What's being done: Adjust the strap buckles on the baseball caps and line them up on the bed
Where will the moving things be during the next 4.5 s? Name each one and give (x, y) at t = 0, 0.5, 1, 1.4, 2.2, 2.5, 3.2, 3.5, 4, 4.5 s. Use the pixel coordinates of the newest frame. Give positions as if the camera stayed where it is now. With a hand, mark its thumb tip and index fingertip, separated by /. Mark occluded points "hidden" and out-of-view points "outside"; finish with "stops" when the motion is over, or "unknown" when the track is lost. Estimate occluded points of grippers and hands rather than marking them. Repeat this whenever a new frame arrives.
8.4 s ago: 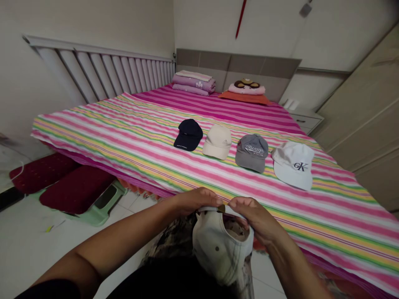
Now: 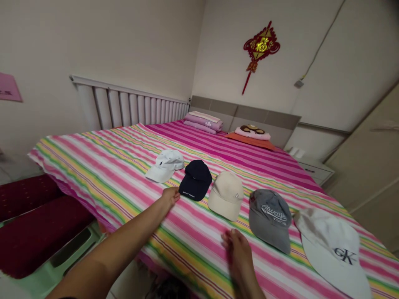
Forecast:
white cap with small dark logo: (166, 165) (166, 165) (166, 165) (166, 165) (166, 165) (166, 165) (172, 160) (175, 166) stops
navy baseball cap: (196, 179) (198, 180) (193, 179) (202, 173) (198, 179) stops
left hand: (175, 184)/(176, 185) (181, 183)/(181, 184) (179, 185)/(180, 185) (185, 184)/(187, 184) unknown
right hand: (231, 230)/(228, 230) (234, 210)/(232, 209) (230, 216)/(228, 215) (208, 205)/(205, 208) (206, 208)/(204, 212) (205, 210)/(206, 214) (205, 210)/(207, 214) (205, 209)/(206, 214) (205, 210)/(206, 216) (205, 210)/(205, 218)

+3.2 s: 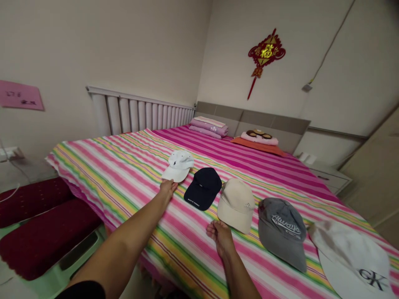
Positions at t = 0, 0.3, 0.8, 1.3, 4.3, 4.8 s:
left hand: (171, 177)/(171, 177) (170, 181)/(170, 182) (170, 184)/(170, 186) unknown
right hand: (211, 218)/(213, 223) (211, 217)/(213, 223) (212, 218)/(213, 225) (211, 219)/(212, 227) outside outside

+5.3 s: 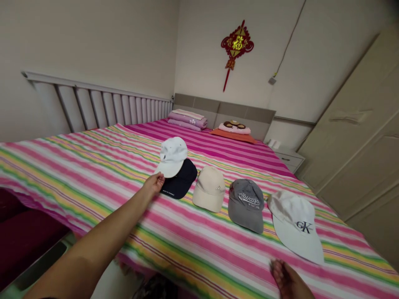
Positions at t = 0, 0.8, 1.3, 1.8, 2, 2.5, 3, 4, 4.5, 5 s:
white cap with small dark logo: (172, 156) (187, 178) (193, 196) outside outside outside outside outside (119, 290) (132, 207)
navy baseball cap: (181, 180) (181, 180) (181, 180) (181, 180) (181, 180) (181, 180) (181, 180) (181, 180) (181, 180) (193, 181)
left hand: (157, 170)/(160, 171) (173, 204)/(170, 202) (171, 229)/(171, 223) unknown
right hand: (278, 263)/(280, 262) (231, 227)/(227, 233) (232, 205)/(217, 207) (252, 290)/(246, 267) outside outside outside outside (166, 268)/(163, 260) (188, 196)/(187, 197)

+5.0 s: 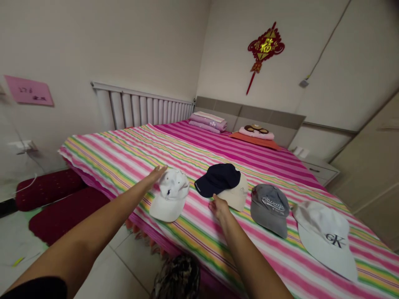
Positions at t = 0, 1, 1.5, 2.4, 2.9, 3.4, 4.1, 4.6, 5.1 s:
white cap with small dark logo: (170, 194) (158, 203) stops
navy baseball cap: (218, 179) (234, 200) outside outside outside outside (185, 216) (179, 185) (180, 184)
left hand: (171, 170)/(163, 166) (198, 185)/(201, 182) (241, 257)/(241, 244) outside (261, 286)/(252, 288) (208, 232)/(205, 231) (164, 199)/(170, 196) (178, 166)/(177, 169) (178, 191)/(179, 177)
right hand: (213, 192)/(212, 193) (237, 231)/(238, 237) outside/(284, 289) (298, 292)/(286, 298) outside (233, 286)/(217, 268) (213, 187)/(212, 184) (203, 185)/(202, 186) (241, 204)/(239, 203)

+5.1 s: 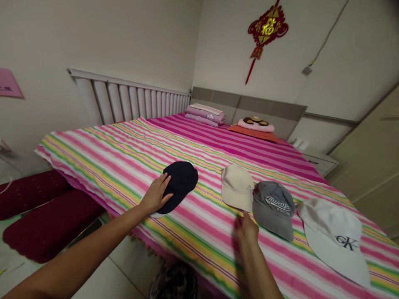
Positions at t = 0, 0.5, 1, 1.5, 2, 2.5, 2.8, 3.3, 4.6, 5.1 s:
beige baseball cap: (238, 188) (235, 195) outside hidden hidden hidden outside outside (172, 189) (170, 188)
left hand: (172, 193)/(173, 177) (202, 189)/(208, 191) (265, 285)/(263, 269) outside outside outside (246, 282)/(236, 276) (166, 267)/(176, 266) unknown
right hand: (242, 204)/(240, 203) (247, 226)/(245, 218) outside outside outside outside outside (242, 260)/(244, 264) (197, 179)/(197, 180) (284, 220)/(287, 218)

